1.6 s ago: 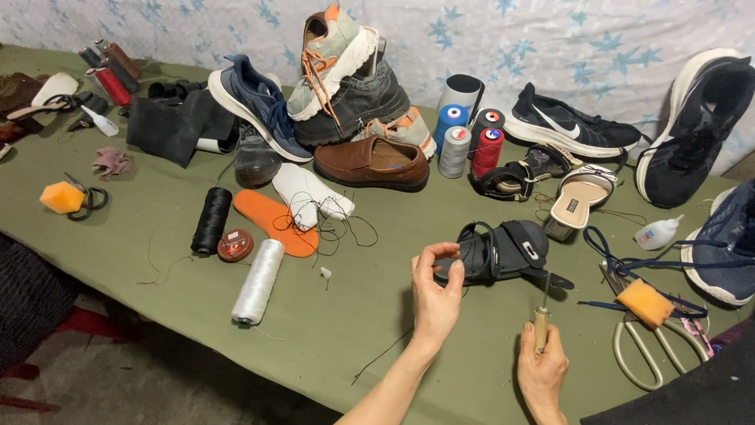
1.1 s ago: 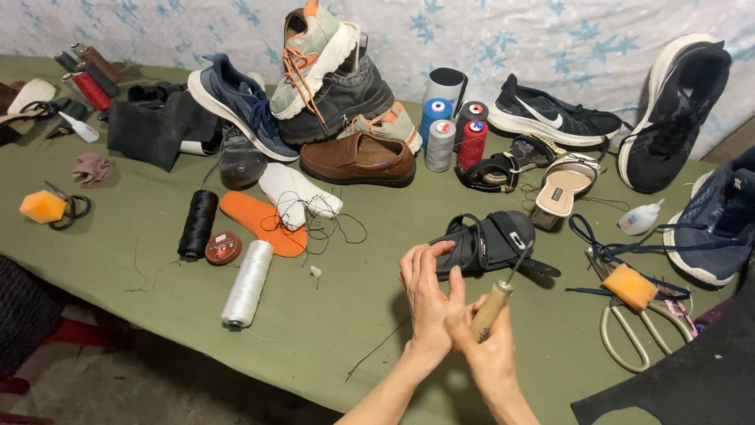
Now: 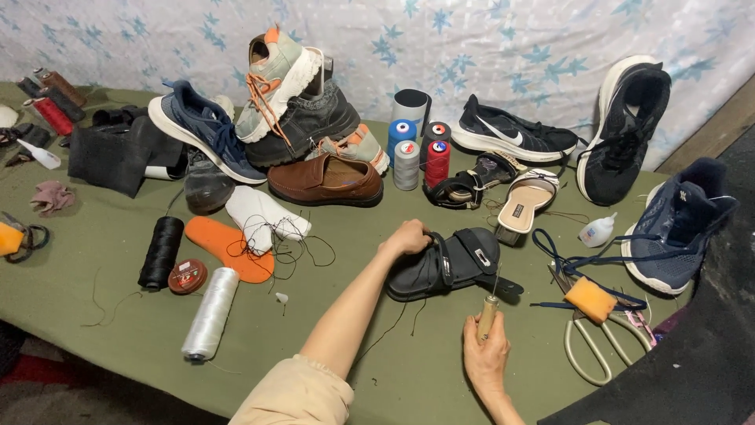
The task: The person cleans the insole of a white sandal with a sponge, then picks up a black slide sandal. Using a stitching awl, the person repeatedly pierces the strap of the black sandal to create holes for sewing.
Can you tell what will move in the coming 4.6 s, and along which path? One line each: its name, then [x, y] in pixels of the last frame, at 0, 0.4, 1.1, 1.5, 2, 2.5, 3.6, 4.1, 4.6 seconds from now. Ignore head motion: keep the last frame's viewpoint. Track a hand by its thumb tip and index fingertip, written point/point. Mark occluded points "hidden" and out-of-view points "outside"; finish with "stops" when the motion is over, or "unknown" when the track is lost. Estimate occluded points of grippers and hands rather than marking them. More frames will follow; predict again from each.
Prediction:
black slide sandal: [444, 264] [405, 262] [385, 295] [385, 296] [387, 294] [386, 282] [392, 311] stops
left hand: [429, 238]/[432, 236] [377, 250]/[383, 252] [383, 323]/[379, 303] [400, 316]/[393, 303] [401, 308]/[405, 299] [403, 265]/[371, 275] [395, 348]/[383, 350] [385, 339]/[388, 338] [409, 350]/[407, 334]

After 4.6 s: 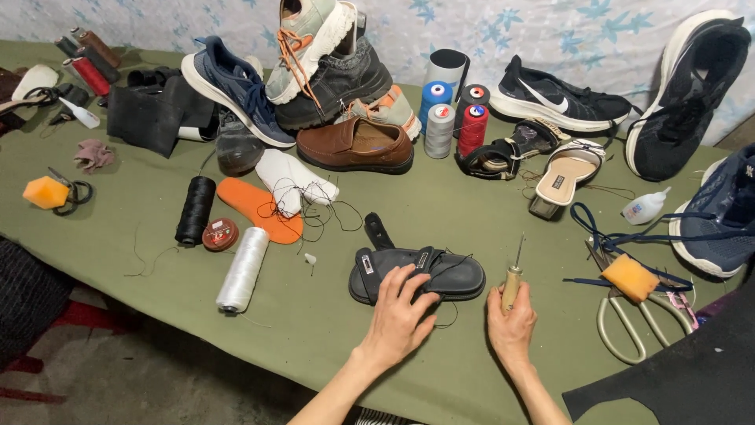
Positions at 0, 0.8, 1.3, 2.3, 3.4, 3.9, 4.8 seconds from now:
black slide sandal: [418, 274] [418, 274] [418, 274] [428, 254] [413, 281] stops
wooden-handled stitching awl: [513, 281] [512, 281] [510, 280] [516, 280] [443, 278] [443, 282] [450, 281]
left hand: [434, 313]/[433, 297] [425, 311]/[415, 298] [423, 307]/[427, 286] [441, 245]/[440, 236] [410, 311]/[419, 295] [420, 311]/[423, 293] [425, 310]/[423, 298]
right hand: [496, 292]/[502, 295] [496, 291]/[501, 295] [495, 291]/[501, 295] [499, 291]/[504, 296] [440, 289]/[438, 286] [447, 297]/[438, 299] [441, 299]/[441, 294]

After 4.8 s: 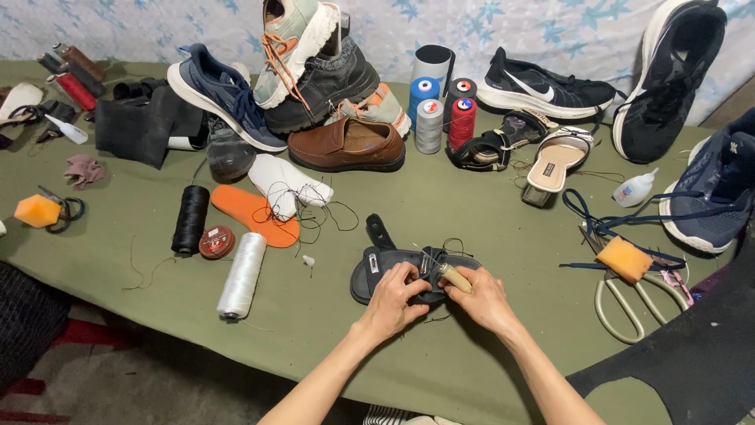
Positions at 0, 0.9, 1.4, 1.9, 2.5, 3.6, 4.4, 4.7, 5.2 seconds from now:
black slide sandal: [418, 274] [425, 261] [424, 260] [424, 261] [424, 262] [424, 249] [425, 254] stops
wooden-handled stitching awl: [451, 274] [478, 320] [467, 310] [464, 311] [462, 311] [463, 295] [467, 273] stops
left hand: [427, 304]/[425, 293] [437, 273]/[433, 257] [437, 271]/[433, 255] [436, 271]/[433, 258] [437, 270]/[431, 262] [426, 277]/[411, 236] [429, 271]/[426, 246] [431, 271]/[441, 244] [437, 276]/[437, 244]
right hand: [443, 292]/[443, 288] [475, 333]/[477, 339] [465, 322]/[472, 330] [463, 323]/[471, 335] [460, 320]/[468, 334] [461, 303]/[470, 319] [468, 286]/[483, 294] [470, 288]/[484, 292] [475, 288]/[484, 283]

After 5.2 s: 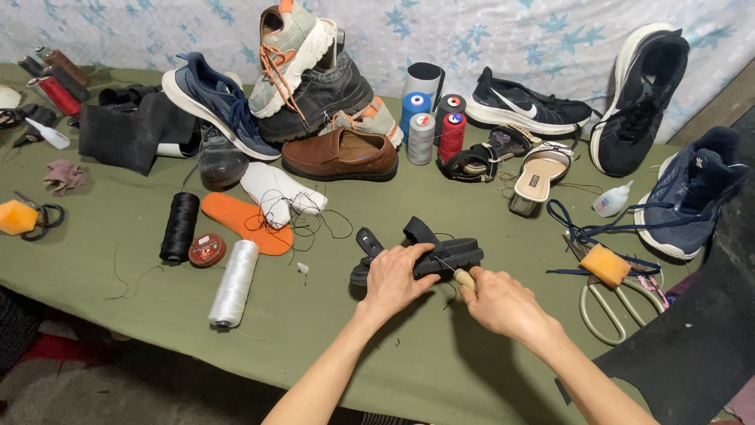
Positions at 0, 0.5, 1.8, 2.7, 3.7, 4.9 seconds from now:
wooden-handled stitching awl: [462, 276] [467, 273] [455, 264] [456, 250] [452, 249] [456, 308]
left hand: [431, 279]/[430, 248] [428, 275]/[430, 248] [433, 272]/[431, 246] [434, 271]/[432, 248] [432, 259]/[430, 241] [410, 285]/[416, 271]
right hand: [468, 289]/[475, 285] [472, 289]/[474, 274] [460, 270]/[469, 273] [458, 248]/[472, 262] [458, 257]/[464, 267] [454, 298]/[454, 319]

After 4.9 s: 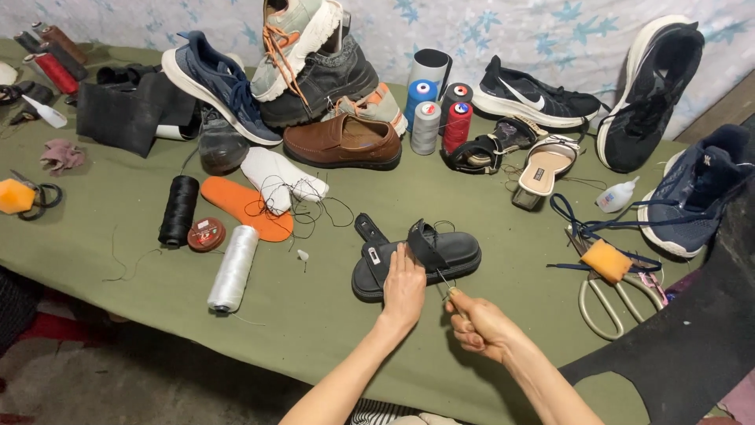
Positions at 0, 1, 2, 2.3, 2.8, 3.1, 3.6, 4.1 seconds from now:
wooden-handled stitching awl: [453, 300] [448, 307] [448, 307] [450, 308] [449, 304] [448, 294] [450, 285] [455, 275]
left hand: [408, 275]/[415, 262] [436, 255]/[429, 231] [426, 276]/[422, 272] [419, 296]/[424, 273] [406, 290]/[421, 258] [411, 281]/[419, 255] [414, 278]/[421, 253] [416, 274]/[421, 251]
right hand: [452, 289]/[451, 310] [442, 315]/[457, 322] [443, 317]/[458, 323] [446, 316]/[458, 324] [444, 310]/[453, 327] [444, 296]/[449, 315] [446, 284]/[451, 307] [452, 267]/[457, 287]

